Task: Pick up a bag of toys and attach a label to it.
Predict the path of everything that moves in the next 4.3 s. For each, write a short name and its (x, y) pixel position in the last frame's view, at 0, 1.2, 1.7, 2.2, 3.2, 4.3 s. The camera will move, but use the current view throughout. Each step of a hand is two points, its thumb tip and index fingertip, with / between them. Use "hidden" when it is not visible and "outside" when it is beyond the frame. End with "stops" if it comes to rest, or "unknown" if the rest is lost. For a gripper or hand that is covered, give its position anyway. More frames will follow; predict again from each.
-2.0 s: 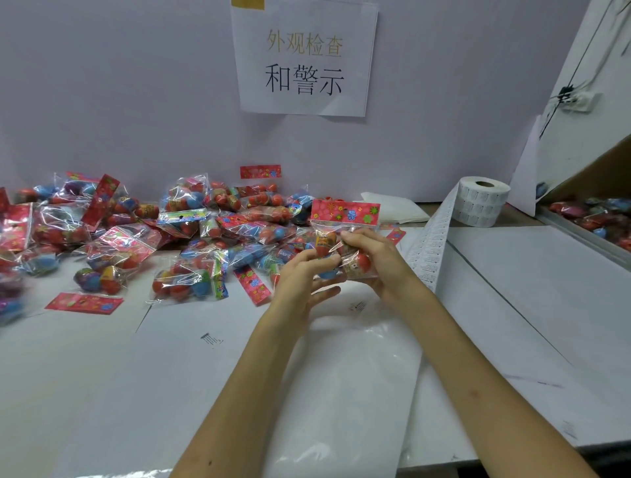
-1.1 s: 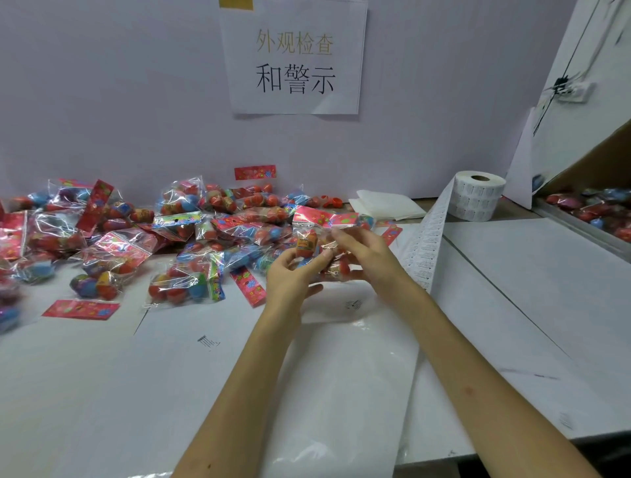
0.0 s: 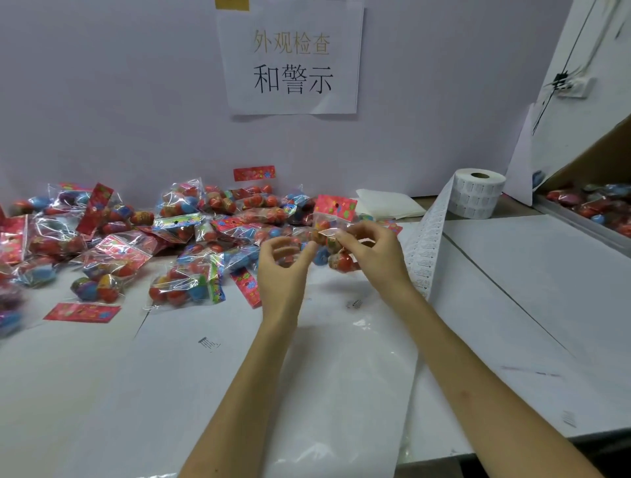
clear bag of toy eggs with red header card: (332, 237) (317, 241) (323, 236) (312, 241) (325, 275) (325, 275)
white label roll with trailing backing strip: (414, 276) (414, 276) (414, 276) (414, 276) (379, 273) (391, 277)
left hand: (312, 237)/(296, 237) (327, 247)/(323, 248) (331, 255)/(308, 243) (310, 238)/(308, 236) (363, 284)/(361, 263) (377, 271)/(373, 269)
right hand: (335, 231)/(339, 237) (329, 239)/(325, 243) (336, 235)/(336, 240) (338, 234)/(337, 224) (376, 250)/(368, 251) (381, 286)/(370, 279)

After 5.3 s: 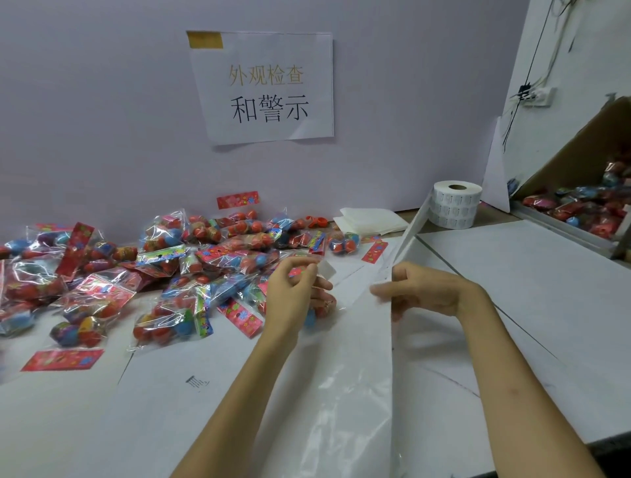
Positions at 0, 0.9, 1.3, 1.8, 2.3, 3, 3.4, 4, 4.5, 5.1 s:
clear bag of toy eggs with red header card: (314, 299) (314, 299) (314, 299) (304, 297) (304, 257) (267, 262) (265, 263) (264, 266) (290, 257) (293, 264)
white label roll with trailing backing strip: (375, 291) (388, 286) stops
small white label sticker: (325, 268) (313, 272) (328, 263) (326, 271) (315, 267) (298, 262) (297, 264) (296, 265) (308, 271) (324, 279)
left hand: (312, 265)/(317, 262) (310, 276)/(304, 261) (304, 290)/(308, 263) (286, 288)/(273, 279) (309, 269)/(295, 273) (288, 266)/(291, 260) (286, 265)/(288, 261) (291, 269)/(284, 266) (317, 279)/(311, 270) (318, 279)/(313, 272)
right hand: (366, 295)/(368, 305) (322, 269)/(323, 266) (332, 262)/(333, 265) (321, 288)/(333, 260) (328, 270)/(350, 230) (324, 268)/(302, 264) (323, 272)/(302, 265) (316, 278)/(303, 262) (311, 269)/(314, 262) (322, 262)/(314, 269)

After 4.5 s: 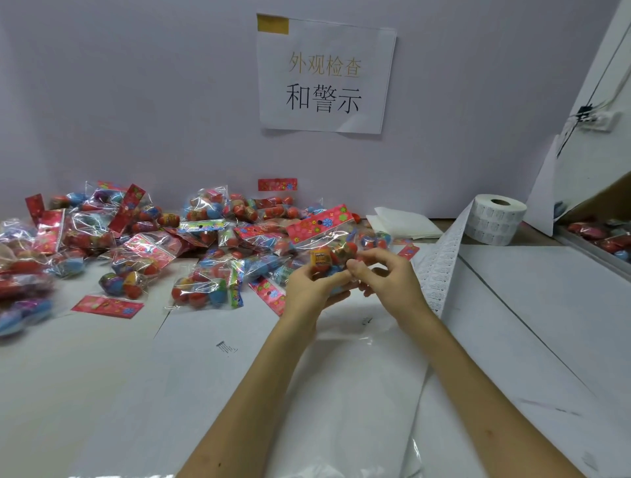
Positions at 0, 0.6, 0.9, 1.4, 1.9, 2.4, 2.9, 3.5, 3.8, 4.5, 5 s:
clear bag of toy eggs with red header card: (328, 244) (331, 252) (328, 255) (330, 258) (330, 255) (330, 251) (335, 257) (348, 260) (356, 265) (352, 287) (365, 290)
small white label sticker: (343, 261) (358, 271) (353, 268) (352, 268) (352, 268) (350, 269) (352, 272) (362, 292) (365, 300) (351, 318) (340, 314)
left hand: (351, 270)/(346, 261) (352, 271)/(346, 263) (348, 263)/(337, 257) (351, 274)/(338, 260) (350, 269)/(341, 259) (345, 262)/(334, 253) (346, 264)/(337, 255) (356, 281)/(346, 259) (363, 271)/(360, 270) (342, 272)/(348, 277) (356, 266)/(350, 265)
right hand: (348, 260)/(351, 253) (361, 253)/(350, 260) (349, 263)/(345, 264) (358, 262)/(352, 268) (350, 268)/(349, 264) (352, 265)/(349, 262) (356, 258)/(351, 269) (360, 254)/(356, 253) (364, 264)/(367, 263) (358, 264)/(356, 265) (368, 278)/(367, 276)

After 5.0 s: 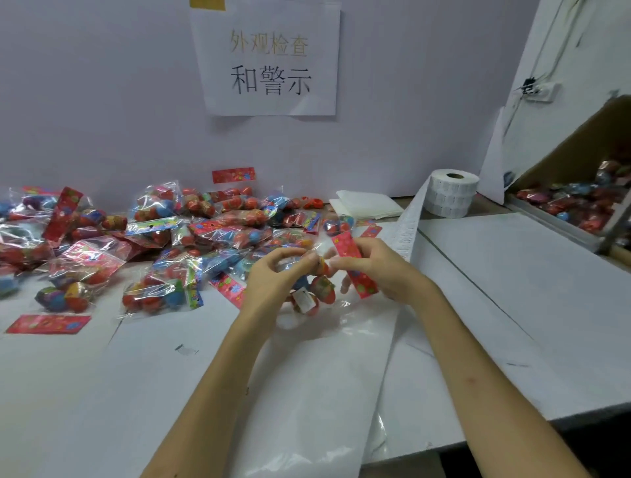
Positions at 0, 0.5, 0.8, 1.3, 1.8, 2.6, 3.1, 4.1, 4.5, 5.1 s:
clear bag of toy eggs with red header card: (325, 274) (475, 168) hidden hidden hidden hidden hidden hidden hidden hidden
clear bag of toy eggs with green-blue header card: (291, 239) (291, 239) (291, 239) (291, 239) (288, 245) (293, 248) (301, 262) (289, 259) (288, 258) (283, 262)
small white label sticker: (304, 301) (467, 143) hidden hidden hidden hidden hidden hidden hidden hidden
left hand: (315, 251)/(310, 251) (263, 239)/(295, 253) (265, 244)/(297, 256) (274, 260)/(288, 262) (281, 262)/(283, 258) (285, 249)/(289, 254) (287, 241)/(293, 250) (282, 238)/(285, 242) (280, 243)/(281, 243) (278, 254)/(272, 244)
right hand: (329, 262)/(328, 260) (465, 191)/(464, 188) (487, 217)/(482, 214) (306, 224)/(307, 219) (301, 249)/(306, 230) (300, 250)/(301, 237) (309, 241)/(308, 249) (303, 256)/(303, 235) (302, 255)/(306, 234) (288, 269)/(289, 249)

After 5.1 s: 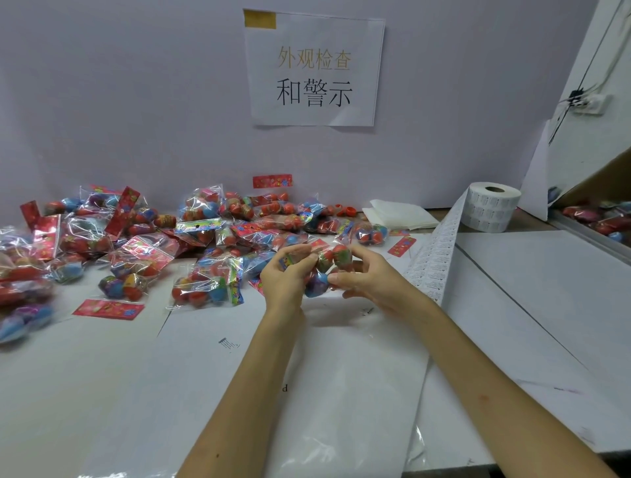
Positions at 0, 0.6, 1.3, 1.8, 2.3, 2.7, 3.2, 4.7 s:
clear bag of toy eggs with green-blue header card: (320, 267) (325, 262) (334, 274) (349, 250) (334, 254) (332, 260) (352, 248) (308, 258)
white label roll with trailing backing strip: (426, 277) (426, 277) (426, 277) (426, 277) (426, 277) (426, 277) (426, 277) (403, 288)
left hand: (316, 258)/(311, 249) (316, 244)/(315, 245) (325, 255)/(327, 253) (359, 265)/(348, 247) (331, 245)/(325, 245) (326, 245)/(327, 244) (320, 241)/(314, 235) (312, 264)/(290, 236)
right hand: (325, 274)/(327, 254) (336, 252)/(333, 262) (340, 262)/(339, 264) (358, 239)/(358, 246) (350, 240)/(350, 235) (342, 249)/(340, 254) (357, 244)/(361, 248) (408, 252)/(413, 248)

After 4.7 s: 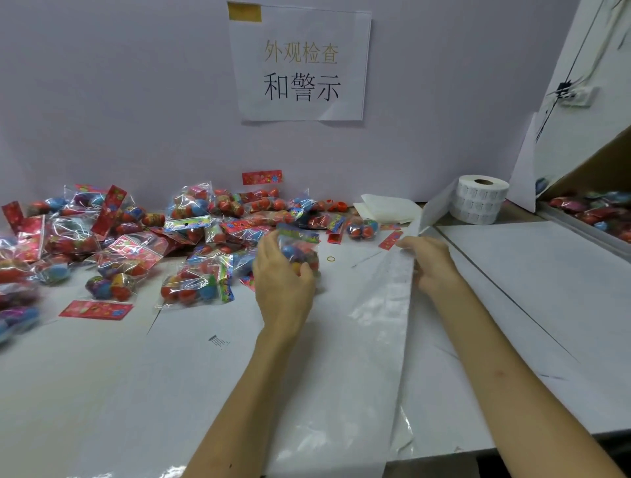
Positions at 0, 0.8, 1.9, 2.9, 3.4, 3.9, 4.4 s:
clear bag of toy eggs with green-blue header card: (298, 253) (294, 273) stops
white label roll with trailing backing strip: (392, 281) (366, 276) (374, 328) (387, 335) (382, 338) (376, 327) (402, 308)
small white label sticker: hidden hidden hidden hidden (396, 327) (374, 281) (355, 255)
left hand: (302, 259)/(279, 232) (364, 283)/(362, 260) (389, 296)/(390, 295) (399, 323)/(395, 329) (394, 315)/(393, 325) (364, 273)/(369, 279) (348, 252)/(347, 245)
right hand: (398, 246)/(403, 242) (368, 268)/(358, 269) (381, 356)/(366, 360) (395, 336)/(376, 331) (393, 340)/(382, 349) (390, 346)/(391, 357) (404, 230)/(408, 256)

